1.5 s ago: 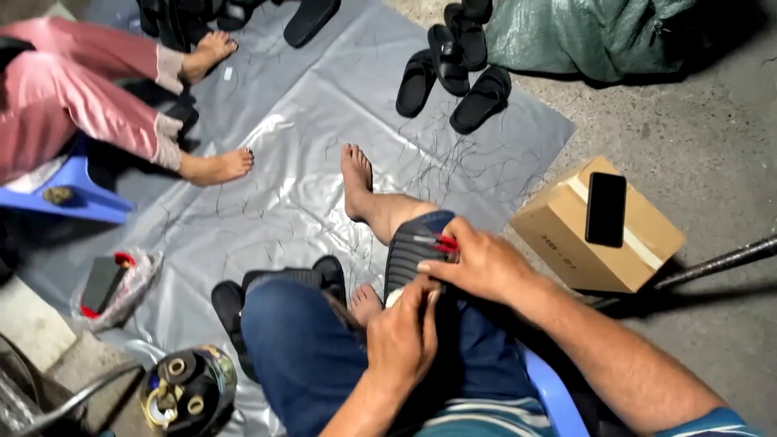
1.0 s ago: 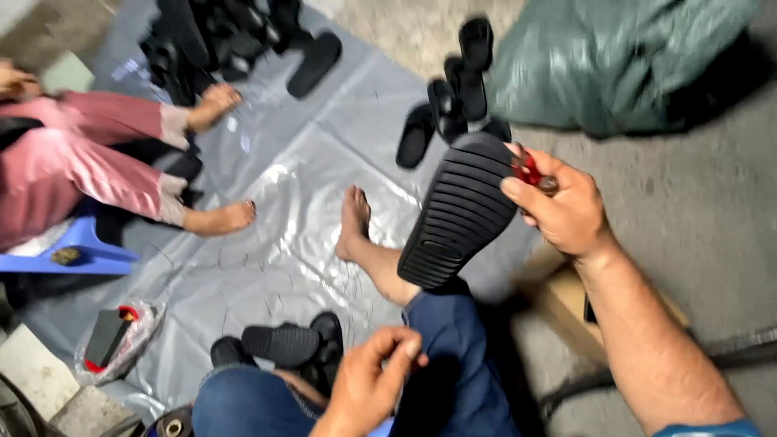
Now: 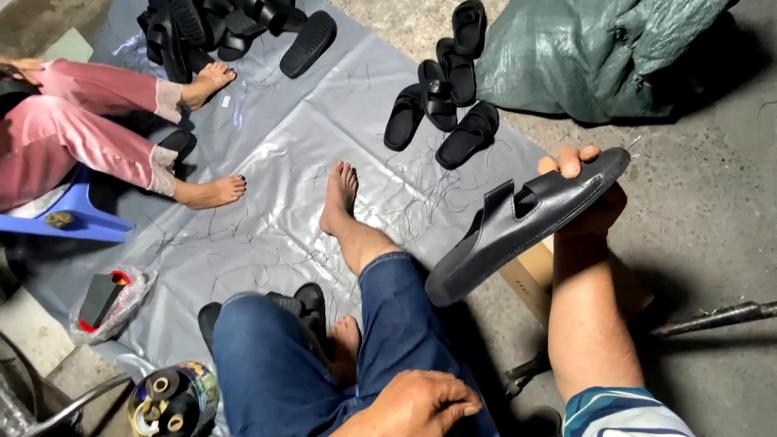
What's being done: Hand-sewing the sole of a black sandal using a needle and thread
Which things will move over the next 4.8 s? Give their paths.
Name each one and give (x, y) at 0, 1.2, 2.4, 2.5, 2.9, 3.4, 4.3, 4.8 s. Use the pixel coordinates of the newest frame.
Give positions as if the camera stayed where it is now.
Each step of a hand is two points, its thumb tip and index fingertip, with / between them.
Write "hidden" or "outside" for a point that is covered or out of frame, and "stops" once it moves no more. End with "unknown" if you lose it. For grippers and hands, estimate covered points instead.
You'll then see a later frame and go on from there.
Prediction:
black sandal: (528, 225) (277, 386) (296, 353) (294, 350) (277, 347) (264, 349) (266, 347) (273, 345)
sewing awl needle: (631, 143) hidden hidden hidden (312, 401) (322, 401) (317, 400) (316, 397)
left hand: (474, 407)/(479, 409) outside/(297, 412) outside/(301, 386) outside/(301, 389) (314, 428)/(288, 384) (303, 423)/(283, 414) (303, 420)/(284, 414) (311, 422)/(286, 411)
right hand: (596, 174)/(591, 156) (489, 360)/(490, 348) unknown

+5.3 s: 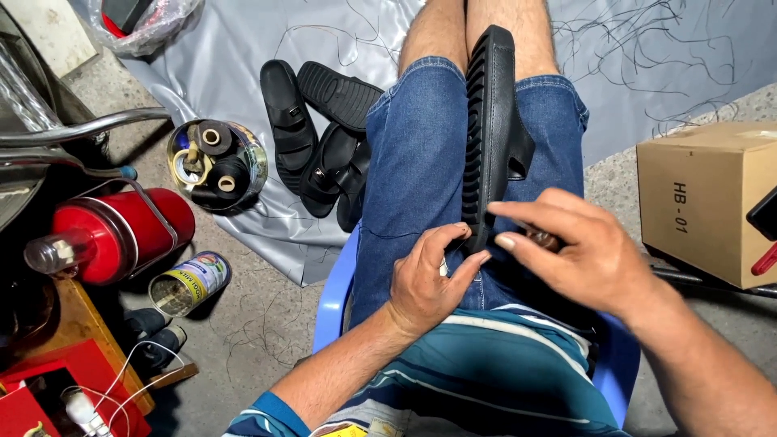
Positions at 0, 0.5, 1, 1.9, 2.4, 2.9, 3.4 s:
sewing awl needle: (532, 232) (482, 276) (507, 234) (499, 232) (512, 225) (503, 226) (461, 229)
black sewing thread: (393, 235) (394, 237) (389, 233) (391, 233) (395, 232) (382, 226) (426, 220)
left hand: (485, 254)/(460, 230) (475, 256)/(464, 220) (484, 251)/(463, 229) (484, 249)/(469, 233) (493, 243)/(485, 226) (487, 254)/(475, 228) (387, 259)/(408, 200)
right hand: (504, 247)/(491, 212) (462, 274)/(441, 243) (533, 254)/(505, 222) (532, 252)/(495, 222) (542, 237)/(508, 218) (514, 240)/(516, 224) (438, 253)/(430, 209)

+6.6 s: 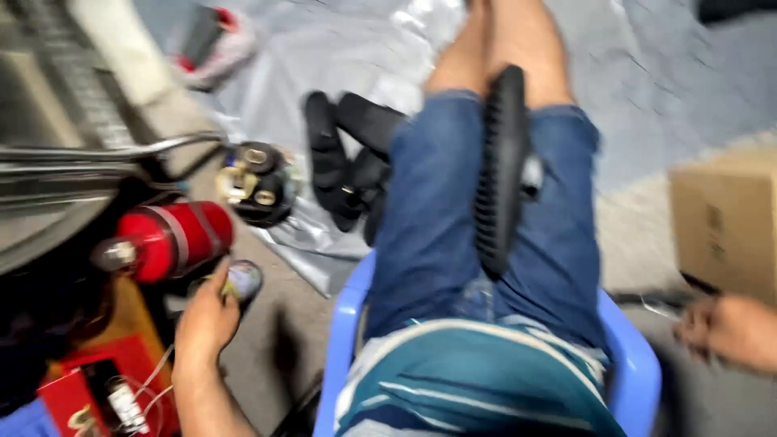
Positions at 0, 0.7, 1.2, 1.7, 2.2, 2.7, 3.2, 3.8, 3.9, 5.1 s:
black sandal: (503, 170) (493, 169) (497, 195) (490, 187) (482, 180) (485, 177) stops
sewing awl needle: (674, 314) (643, 194) outside (659, 64) (676, 150) (512, 254) (505, 259) stops
black sewing thread: hidden hidden (558, 111) (541, 77) (460, 171) (371, 275) (370, 279) hidden hidden hidden
left hand: (237, 294)/(230, 263) (488, 261)/(468, 197) (489, 292)/(474, 227) (480, 281)/(465, 219) (491, 285)/(461, 219) (479, 285)/(473, 239) (480, 285)/(473, 239) (481, 286)/(474, 240) (481, 286)/(474, 240) (487, 278)/(482, 231)
right hand: (667, 327)/(688, 341) (606, 216)/(600, 214) outside outside (646, 160)/(650, 141) (529, 281)/(504, 244) (536, 277)/(497, 250) (535, 283)/(496, 251) (535, 284)/(498, 251) (527, 284)/(501, 250)

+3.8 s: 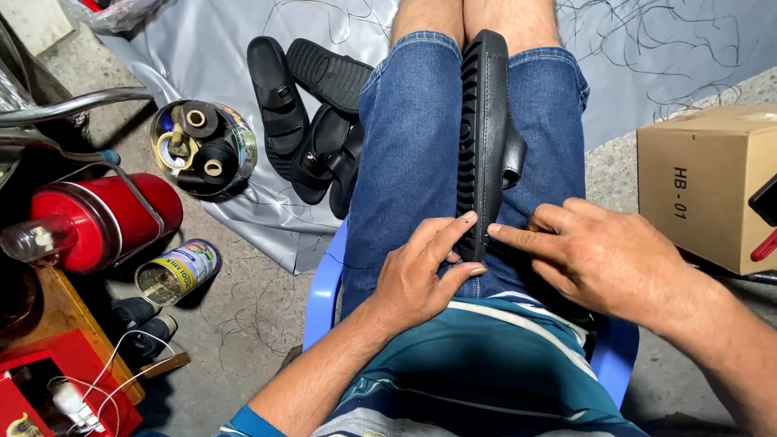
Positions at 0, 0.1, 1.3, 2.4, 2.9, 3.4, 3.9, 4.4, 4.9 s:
left hand: (478, 268)/(472, 217) (478, 268)/(472, 218) (481, 257)/(478, 206) (444, 279)/(451, 275) (458, 261)/(494, 212) (475, 258)/(460, 228) (480, 254)/(458, 232) (452, 236)/(434, 233) (458, 255)/(469, 230)
right hand: (535, 261)/(492, 227) (535, 262)/(494, 228) (526, 263)/(497, 227) (519, 259)/(492, 231) (519, 261)/(494, 231) (532, 266)/(497, 233) (500, 247)/(496, 232) (504, 254)/(499, 231) (505, 256)/(494, 232)

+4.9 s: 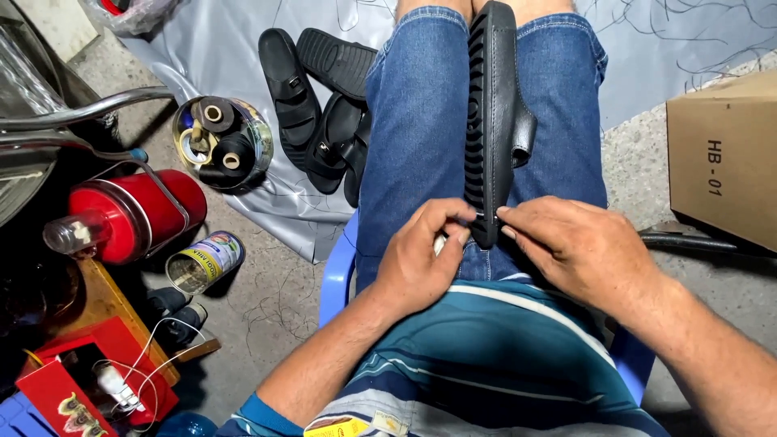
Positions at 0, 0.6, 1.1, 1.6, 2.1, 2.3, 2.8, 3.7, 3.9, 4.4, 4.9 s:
sewing awl needle: (500, 217) (547, 220) (595, 234) (514, 236) (617, 238) (542, 246) (540, 238) (538, 223) (526, 208) (531, 206) (538, 231)
black sewing thread: (474, 216) (525, 219) (527, 233) (496, 244) (513, 245) (500, 239) (499, 236) (498, 230) (493, 224) hidden hidden
left hand: (461, 238)/(472, 212) (518, 249)/(521, 191) (506, 224)/(510, 213) (474, 249)/(483, 241) (476, 251)/(485, 243) (476, 254)/(482, 246) (477, 256)/(484, 250) (477, 256)/(485, 248) (476, 255)/(484, 241) (427, 315)/(448, 314) (449, 238)/(464, 209)
right hand: (509, 238)/(498, 213) (600, 255)/(545, 204) (567, 270)/(550, 188) (507, 232)/(533, 238) (578, 229)/(564, 224) (510, 246)/(509, 242) (567, 255)/(554, 250) (510, 228)/(506, 216) (503, 207)/(498, 199) (505, 199)/(495, 194) (514, 234)/(505, 218)

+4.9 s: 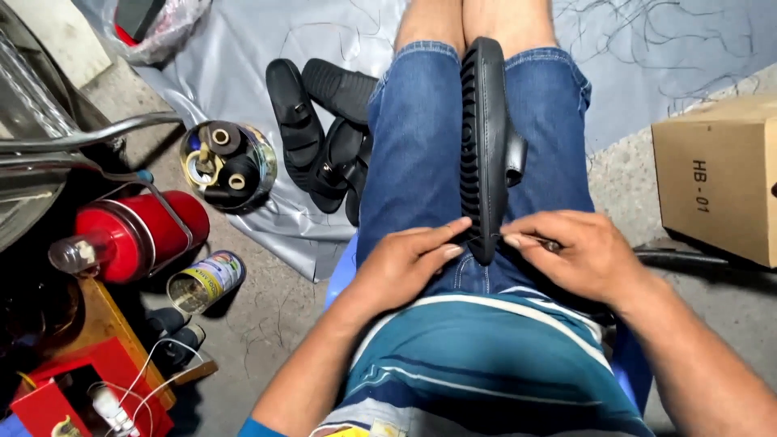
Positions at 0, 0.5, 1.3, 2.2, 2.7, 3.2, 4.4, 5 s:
sewing awl needle: (534, 242) (505, 228) (507, 227) (495, 222) (499, 222) (572, 216) hidden (535, 217)
left hand: (451, 249)/(465, 222) (482, 253)/(474, 213) (484, 248)/(479, 195) (476, 240)/(461, 187) (458, 226)/(471, 216) (472, 242)/(495, 204) (467, 249)/(469, 214) (471, 247)/(488, 212)
right hand: (512, 244)/(503, 230) (545, 239)/(500, 220) (544, 236)/(497, 221) (510, 229)/(502, 217) (518, 239)/(498, 218) (621, 234)/(566, 201) (556, 234)/(548, 199) (514, 218)/(509, 208)

